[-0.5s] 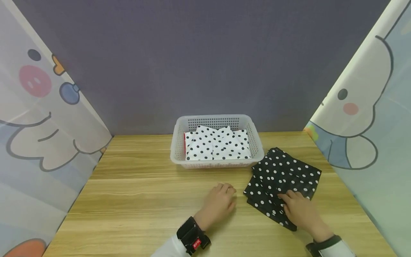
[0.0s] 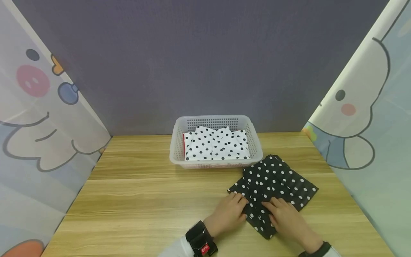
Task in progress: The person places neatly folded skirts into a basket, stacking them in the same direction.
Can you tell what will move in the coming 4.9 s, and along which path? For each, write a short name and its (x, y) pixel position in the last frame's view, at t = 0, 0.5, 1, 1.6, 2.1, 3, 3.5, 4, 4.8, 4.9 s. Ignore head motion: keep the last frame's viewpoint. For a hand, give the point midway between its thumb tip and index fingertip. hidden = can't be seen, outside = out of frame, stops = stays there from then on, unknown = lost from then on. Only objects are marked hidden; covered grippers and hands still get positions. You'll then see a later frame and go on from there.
black polka-dot folded skirt: (272, 192) (260, 196) (247, 200) (234, 200) (224, 200) (219, 201) stops
left hand: (248, 212) (239, 216) (224, 215) (209, 211) (197, 208) (190, 208) (184, 207) (185, 209) stops
right hand: (268, 215) (254, 221) (263, 202) (269, 197) (259, 201) (251, 202) (252, 201) (255, 204) stops

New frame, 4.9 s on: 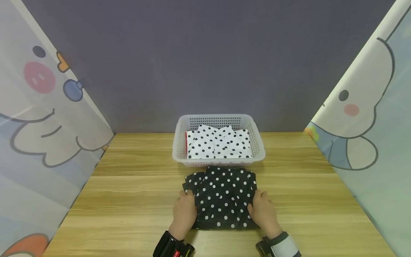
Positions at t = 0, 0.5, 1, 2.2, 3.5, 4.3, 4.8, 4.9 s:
black polka-dot folded skirt: (222, 198) (223, 200) (225, 200) (225, 177) (225, 145) (222, 140) stops
left hand: (190, 205) (189, 208) (187, 210) (187, 188) (187, 154) (190, 146) (193, 141) (193, 141)
right hand: (256, 204) (255, 205) (258, 207) (261, 185) (257, 151) (253, 141) stops

